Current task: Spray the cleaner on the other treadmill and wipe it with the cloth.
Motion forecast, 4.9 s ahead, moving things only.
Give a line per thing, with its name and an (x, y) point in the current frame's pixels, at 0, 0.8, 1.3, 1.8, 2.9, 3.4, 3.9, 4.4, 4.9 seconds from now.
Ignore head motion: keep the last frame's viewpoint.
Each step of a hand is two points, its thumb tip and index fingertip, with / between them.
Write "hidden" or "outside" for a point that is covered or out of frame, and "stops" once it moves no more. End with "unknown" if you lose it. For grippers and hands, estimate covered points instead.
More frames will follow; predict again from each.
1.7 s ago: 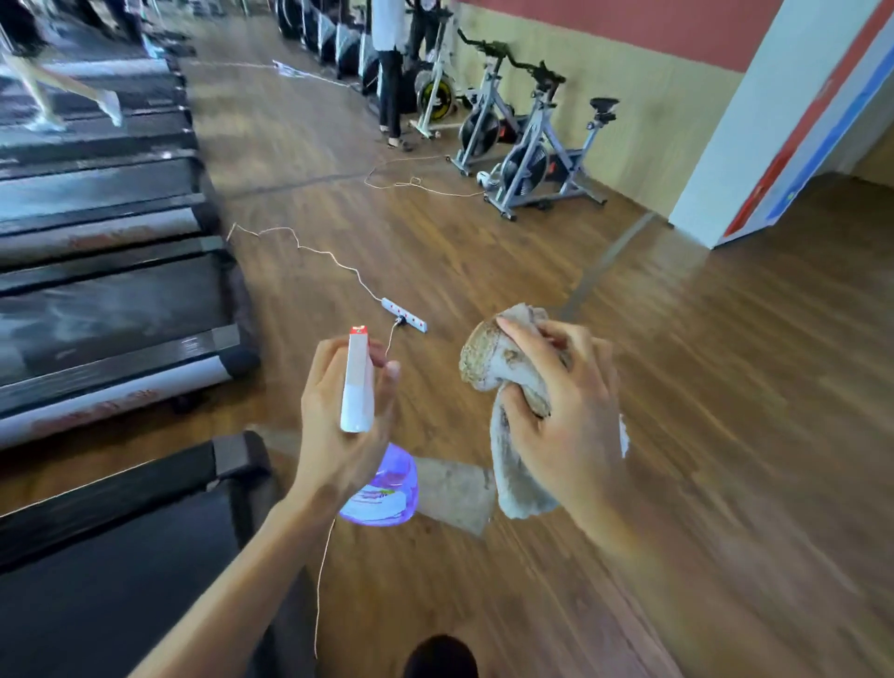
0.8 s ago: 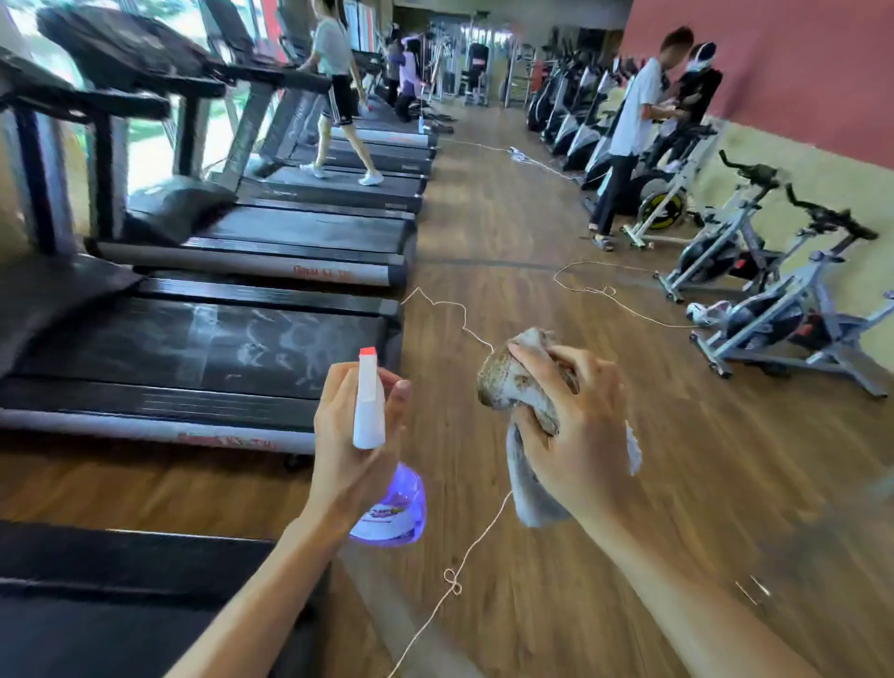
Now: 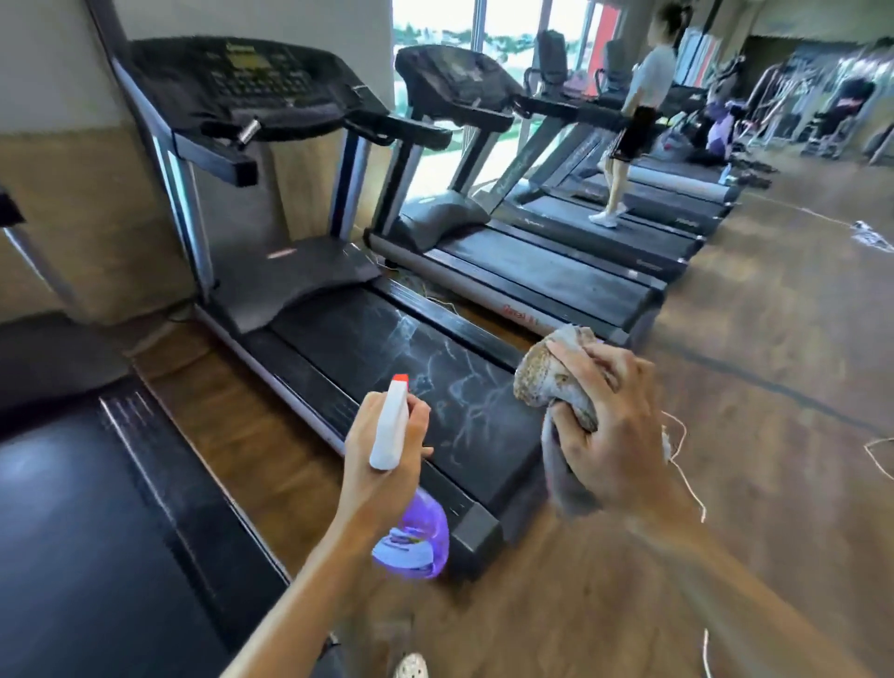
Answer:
purple spray bottle: (405, 492) (384, 273) (348, 248) (319, 237) (320, 315) (323, 325) (337, 338) (365, 352) (394, 372)
stained white cloth: (576, 414) (461, 242) (418, 229) (358, 231) (359, 303) (370, 304) (393, 310) (422, 324) (456, 350)
left hand: (424, 404)/(424, 415) (392, 239)/(393, 245) (349, 217)/(348, 226) (322, 218)/(321, 225) (319, 293)/(322, 297) (328, 302)/(329, 309) (350, 314)/(347, 322) (384, 331)/(377, 338) (420, 353)/(409, 357)
right hand: (564, 397)/(558, 342) (452, 238)/(446, 212) (409, 232)/(403, 205) (353, 233)/(349, 216) (357, 300)/(354, 292) (368, 299)/(368, 292) (391, 304)/(393, 297) (421, 317)/(425, 311) (456, 344)/(461, 335)

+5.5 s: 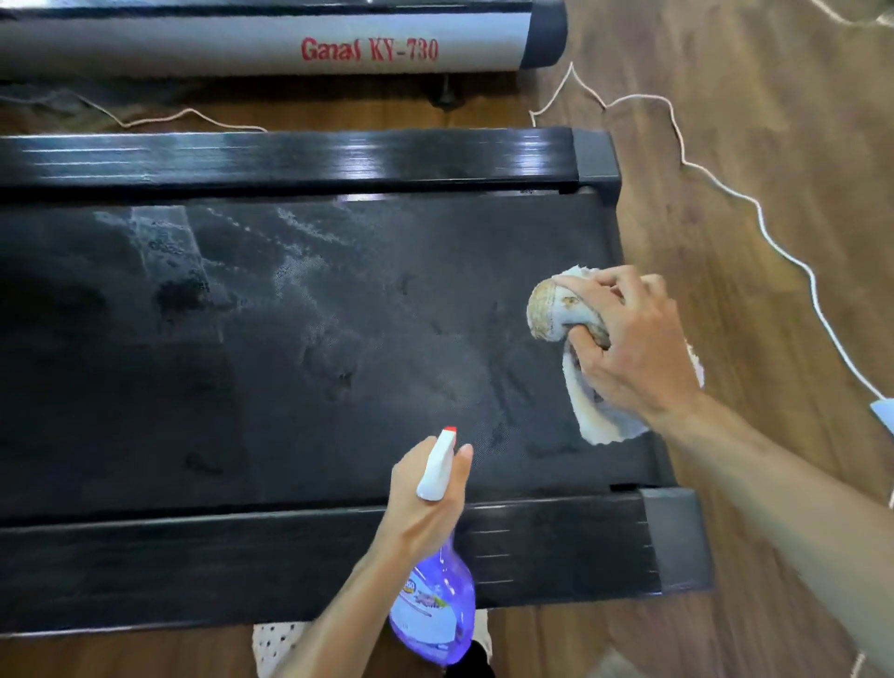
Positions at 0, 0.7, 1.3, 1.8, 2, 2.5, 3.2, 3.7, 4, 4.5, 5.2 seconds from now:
purple spray bottle: (434, 559) (250, 576) (33, 609) outside outside outside outside stops
stained white cloth: (598, 347) (236, 439) (2, 475) (5, 430) outside outside outside outside (34, 452) (45, 441) (49, 439)
left hand: (464, 444)/(445, 473) (156, 506)/(156, 541) outside outside outside outside outside outside outside outside outside
right hand: (580, 325)/(558, 283) (209, 428)/(185, 396) outside outside outside outside outside outside outside/(13, 405) (1, 440)/(9, 396) (3, 440)/(17, 397)

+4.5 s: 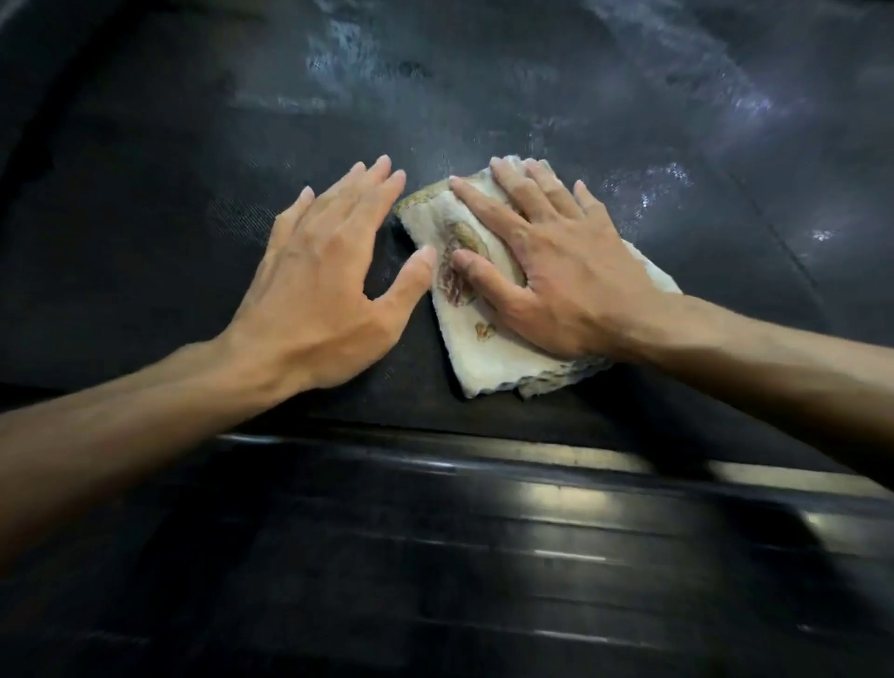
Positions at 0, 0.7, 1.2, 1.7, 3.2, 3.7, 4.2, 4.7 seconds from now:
stained white cloth: (517, 280) (519, 281) (531, 298) (537, 329) (494, 318) (533, 318) (445, 324) (370, 299)
left hand: (423, 248)/(395, 165) (359, 302)/(341, 215) (318, 353)/(292, 251) (193, 413)/(171, 311) (185, 416)/(69, 311) (179, 418)/(54, 312) (182, 413)/(65, 307) (188, 415)/(82, 308)
right hand: (463, 250)/(459, 175) (464, 252)/(460, 187) (458, 275)/(472, 202) (425, 329)/(482, 209) (417, 297)/(445, 216) (459, 296)/(484, 218) (359, 320)/(383, 231) (276, 288)/(320, 202)

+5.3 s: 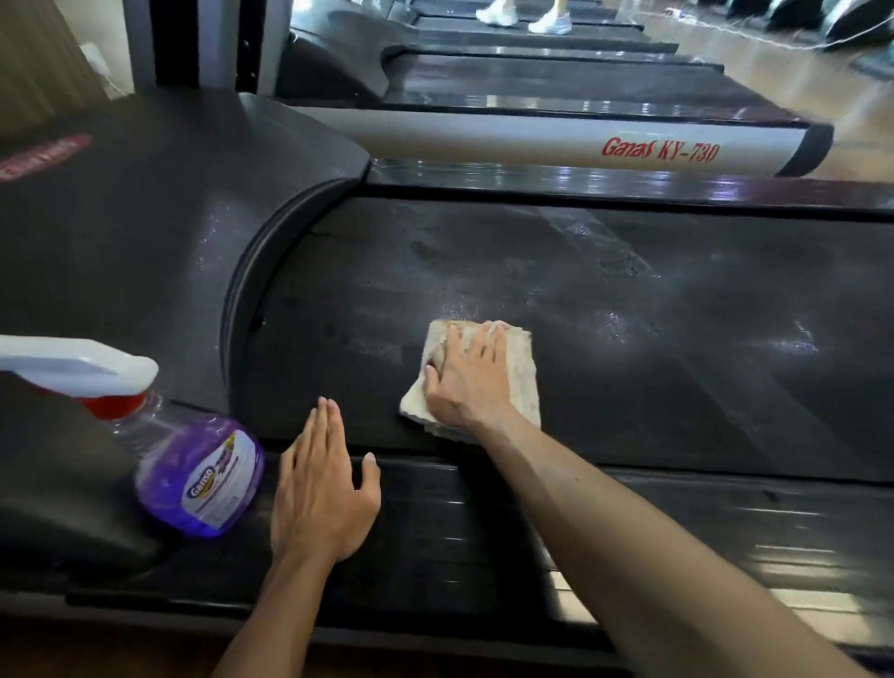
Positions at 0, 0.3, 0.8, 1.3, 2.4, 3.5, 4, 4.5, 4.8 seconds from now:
stained white cloth: (472, 379) (447, 385) (446, 388) (435, 393) (362, 367) (307, 378) (313, 324) (312, 333) (308, 346)
left hand: (368, 447)/(319, 392) (366, 452)/(320, 394) (348, 465)/(297, 421) (352, 469)/(299, 425) (345, 494)/(294, 447) (344, 496)/(295, 445) (346, 501)/(305, 448) (339, 498)/(296, 447) (341, 495)/(297, 444)
right hand: (432, 363)/(461, 325) (395, 379)/(410, 334) (407, 394)/(423, 349) (400, 414)/(392, 361) (312, 383)/(321, 335) (261, 398)/(263, 346) (274, 328)/(280, 293) (270, 338)/(274, 301) (264, 360)/(266, 321)

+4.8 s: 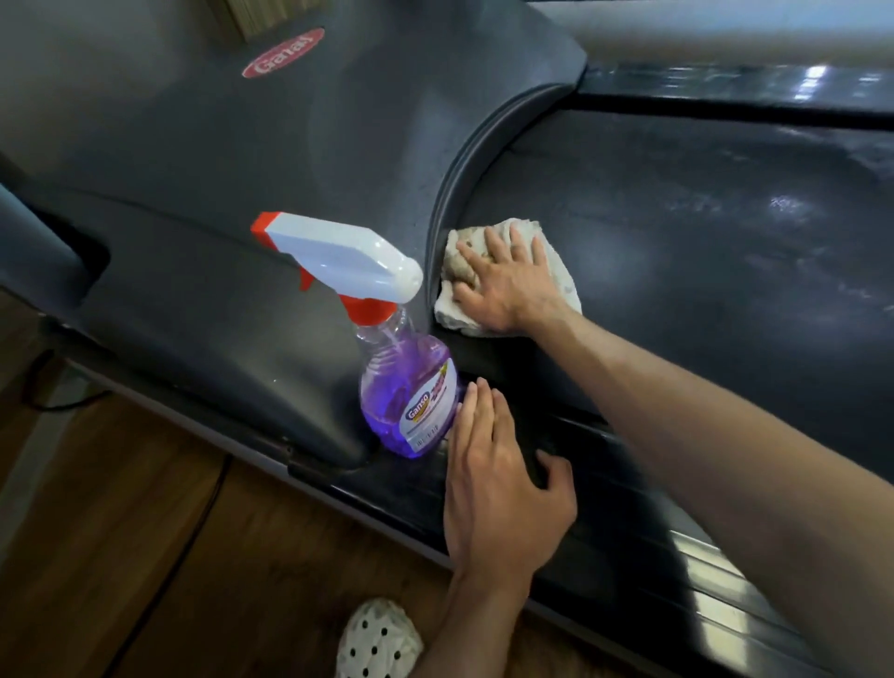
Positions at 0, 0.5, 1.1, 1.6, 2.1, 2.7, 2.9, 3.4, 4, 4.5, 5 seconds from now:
stained white cloth: (504, 277) (625, 346) (537, 317) (804, 402) (648, 355) (757, 387) (675, 366) (817, 406) (764, 393) (738, 342) (738, 366)
left hand: (543, 455)/(496, 383) (539, 455)/(493, 388) (534, 451)/(495, 389) (568, 406)/(530, 347) (546, 393)/(517, 332) stops
right hand: (459, 284)/(464, 243) (573, 350)/(576, 294) (490, 322)/(494, 274) (742, 395)/(748, 331) (593, 357)/(602, 300) (689, 376)/(708, 316) (613, 362)/(626, 303) (743, 399)/(754, 333) (697, 389)/(712, 325) (677, 331)/(695, 278) (678, 360)/(691, 303)

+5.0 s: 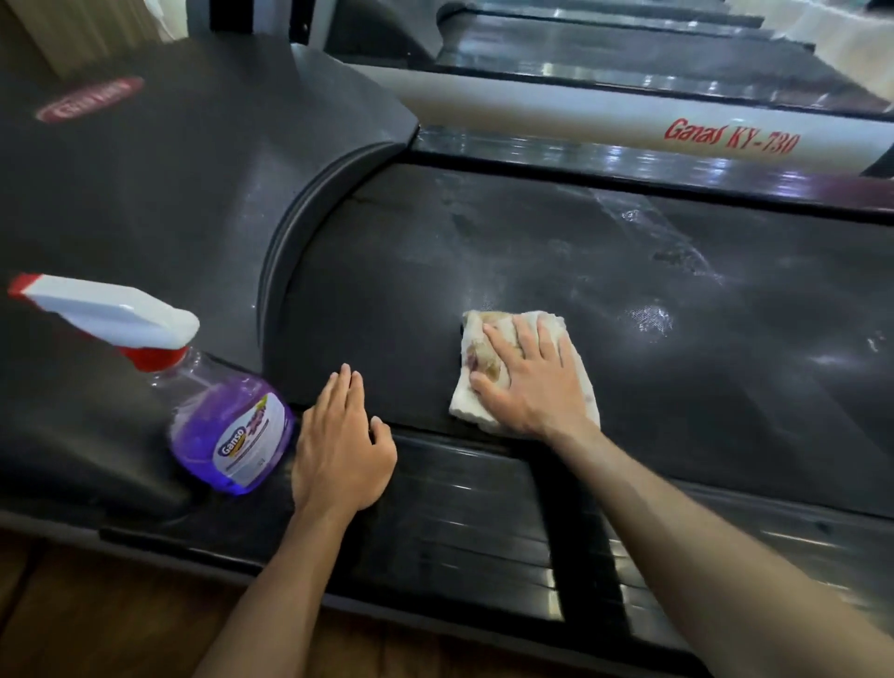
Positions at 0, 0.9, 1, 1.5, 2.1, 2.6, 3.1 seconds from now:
stained white cloth: (522, 372) (343, 306) (346, 305) (523, 314) (344, 298) (355, 310) (505, 323)
left hand: (374, 416)/(350, 368) (386, 421)/(345, 353) (383, 425)/(353, 359) (376, 409)/(353, 360) (393, 449)/(357, 383) (373, 418)/(355, 364) (375, 417)/(355, 370)
right hand: (478, 372)/(490, 326) (302, 305)/(317, 268) (304, 306)/(317, 270) (493, 302)/(516, 275) (300, 300)/(301, 270) (315, 313)/(303, 284) (476, 312)/(482, 286)

